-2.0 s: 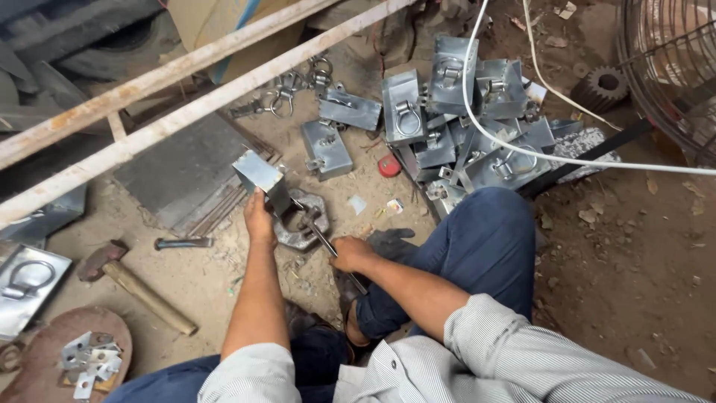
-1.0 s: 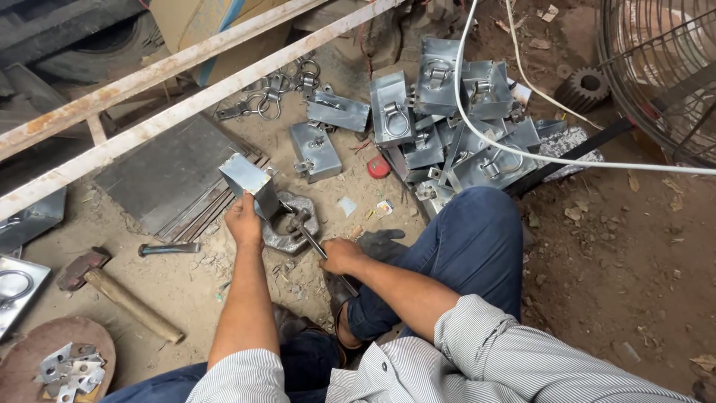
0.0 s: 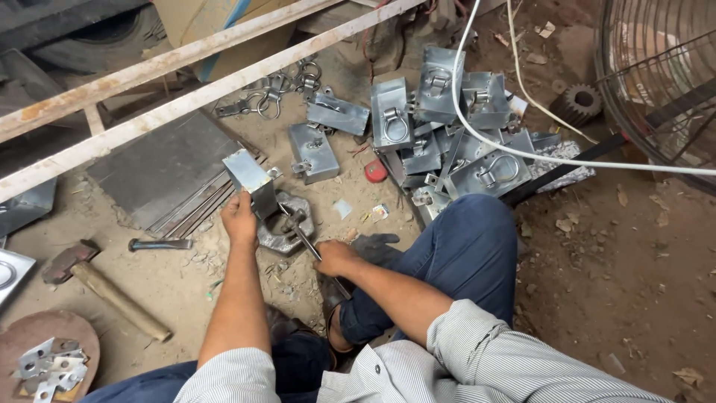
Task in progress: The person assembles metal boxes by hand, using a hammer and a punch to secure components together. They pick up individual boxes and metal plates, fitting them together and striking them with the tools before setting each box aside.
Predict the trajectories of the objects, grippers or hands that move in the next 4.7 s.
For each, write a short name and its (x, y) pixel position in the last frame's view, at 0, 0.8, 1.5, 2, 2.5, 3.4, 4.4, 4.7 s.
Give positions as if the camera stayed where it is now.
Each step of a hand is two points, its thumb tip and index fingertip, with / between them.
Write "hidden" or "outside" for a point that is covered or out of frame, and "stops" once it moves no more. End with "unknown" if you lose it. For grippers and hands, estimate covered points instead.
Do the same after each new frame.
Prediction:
galvanized metal box with ring latch: (252, 182) (253, 183) (267, 179) (265, 180) (256, 183) (253, 187) stops
right hand: (313, 266)/(320, 256) (315, 266)/(321, 254) (326, 270)/(330, 255) (308, 242)/(324, 202) (320, 270)/(313, 239) (319, 283)/(315, 267) (315, 275)/(311, 247) (290, 266)/(297, 209)

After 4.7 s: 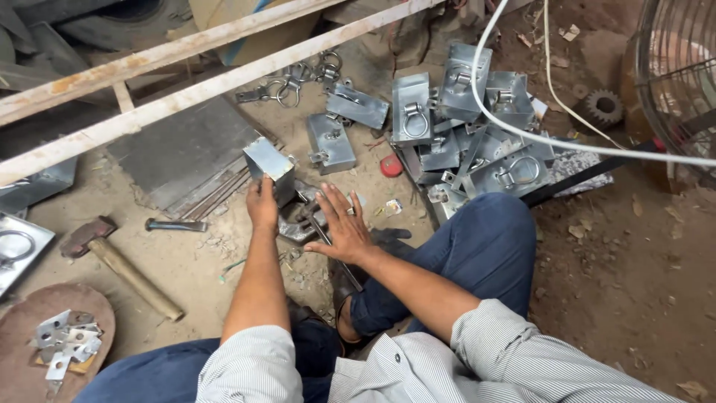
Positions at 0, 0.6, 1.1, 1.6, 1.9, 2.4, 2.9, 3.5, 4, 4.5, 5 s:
left hand: (264, 175)/(265, 175) (273, 176)/(278, 178) stops
right hand: (306, 249)/(317, 192) (331, 258)/(335, 220) (332, 266)/(329, 225) (332, 266)/(334, 225) (333, 269)/(333, 227) (335, 266)/(331, 226) (331, 263)/(331, 224) stops

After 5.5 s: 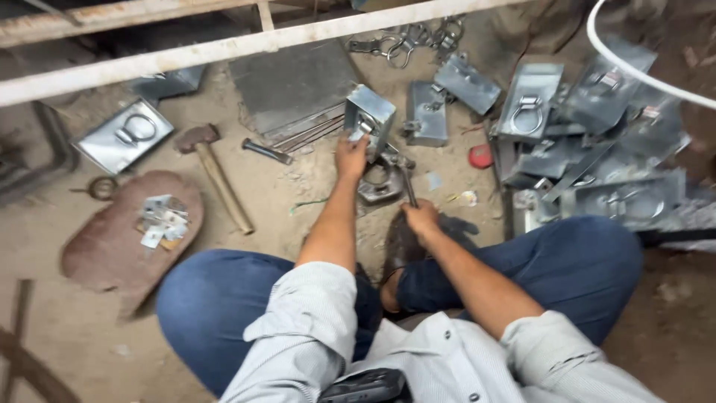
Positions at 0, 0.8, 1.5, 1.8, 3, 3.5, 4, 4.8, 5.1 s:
galvanized metal box with ring latch: (368, 121) (353, 104) (359, 111) (364, 117) (362, 127) (368, 132) stops
small metal-handled hammer: (412, 197) (408, 213) (402, 215) (416, 202) stops
left hand: (365, 135)/(353, 128) (382, 133)/(360, 120) (371, 82)/(366, 97) (355, 98)/(360, 119) (351, 124)/(362, 124) (366, 126)/(368, 127) (372, 129)/(357, 136) (361, 135)/(354, 138) (367, 132)/(360, 136)
right hand: (401, 205)/(402, 210) (399, 222)/(410, 221) (395, 227)/(403, 221) (409, 213)/(417, 207) (399, 220)/(415, 209) (399, 220)/(414, 208) (400, 220)/(417, 209) (399, 225)/(417, 208) (404, 223)/(421, 207)

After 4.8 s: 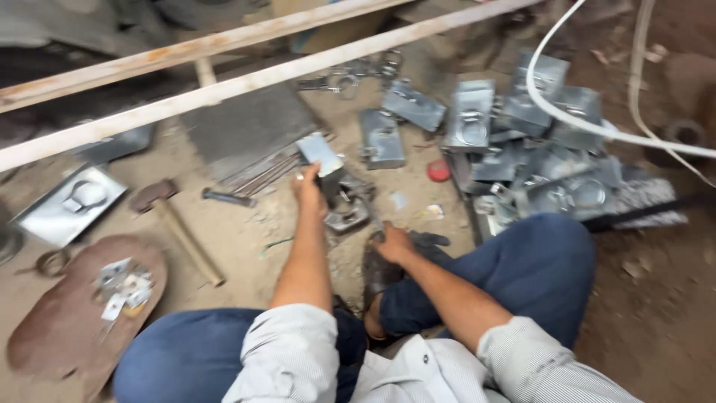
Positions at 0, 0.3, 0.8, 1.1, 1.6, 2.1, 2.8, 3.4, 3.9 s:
galvanized metal box with ring latch: (321, 162) (323, 159) (324, 158) (323, 159) (333, 149) stops
small metal-handled hammer: (377, 222) (376, 218) (379, 219) (381, 209) (426, 159) (418, 170) (430, 174) (383, 174) (395, 172)
left hand: (313, 164)/(307, 168) (318, 160)/(311, 164) (319, 159)/(312, 163) (319, 158)/(311, 162) (331, 152)/(321, 159) (332, 152)/(326, 156) (326, 140)/(330, 147) stops
right hand: (366, 243)/(381, 224) (371, 240)/(385, 222) (372, 239)/(385, 223) (371, 215)/(379, 217) (424, 177)/(413, 196) (419, 186)/(405, 200) (426, 187)/(408, 199) (386, 187)/(386, 210) (397, 184)/(391, 205)

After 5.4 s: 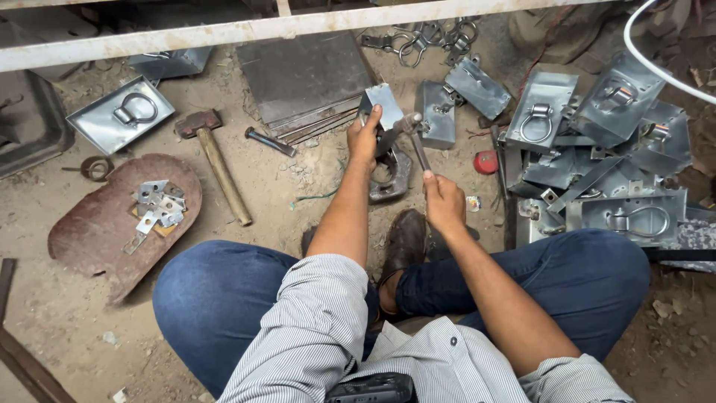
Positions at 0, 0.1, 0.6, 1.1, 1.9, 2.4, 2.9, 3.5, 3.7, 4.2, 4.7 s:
galvanized metal box with ring latch: (381, 115) (384, 113) (384, 115) (358, 114) (348, 130) (375, 124) stops
small metal-handled hammer: (423, 159) (426, 154) (433, 151) (440, 147) (421, 168) (436, 162) (425, 175) (426, 173) (427, 173) (437, 170) (440, 167)
left hand: (379, 106)/(381, 113) (379, 106)/(382, 113) (380, 108)/(382, 115) (393, 117)/(379, 118) (365, 168)/(368, 149) (386, 158)/(389, 155) (388, 159)/(390, 147) (385, 161)/(390, 147) (388, 160)/(390, 147) (380, 164)/(392, 146) (380, 164)/(392, 146)
right hand: (428, 171)/(428, 193) (429, 170)/(428, 192) (435, 166)/(429, 187) (441, 162)/(431, 181) (421, 178)/(419, 199) (435, 173)/(433, 189) (425, 185)/(426, 204) (427, 185)/(428, 203) (427, 184)/(428, 203) (434, 180)/(431, 197) (438, 178)/(433, 196)

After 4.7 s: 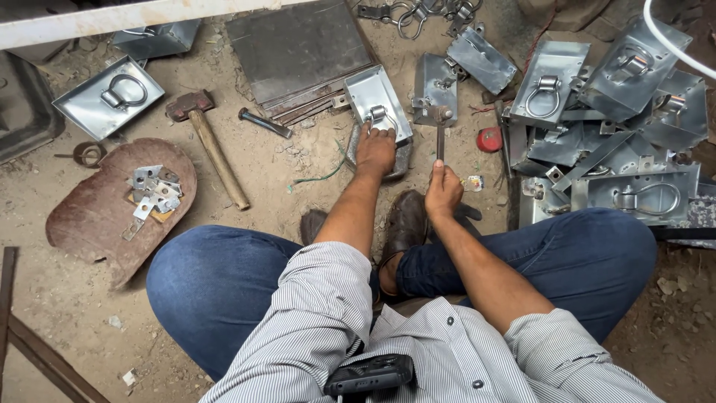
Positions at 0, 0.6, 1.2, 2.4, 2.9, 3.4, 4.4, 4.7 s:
small metal-handled hammer: (441, 149) (423, 165) (411, 196) (407, 194) (409, 194) (409, 198) stops
left hand: (379, 147)/(391, 128) (387, 149)/(386, 138) (391, 157)/(388, 136) (394, 161)/(388, 134) (396, 161)/(389, 134) (394, 159)/(389, 132) (398, 159)/(393, 135) (396, 133)/(391, 127)
right hand: (439, 160)/(434, 179) (421, 177)/(420, 191) (408, 209)/(414, 212) (398, 211)/(411, 208) (400, 211)/(413, 207) stops

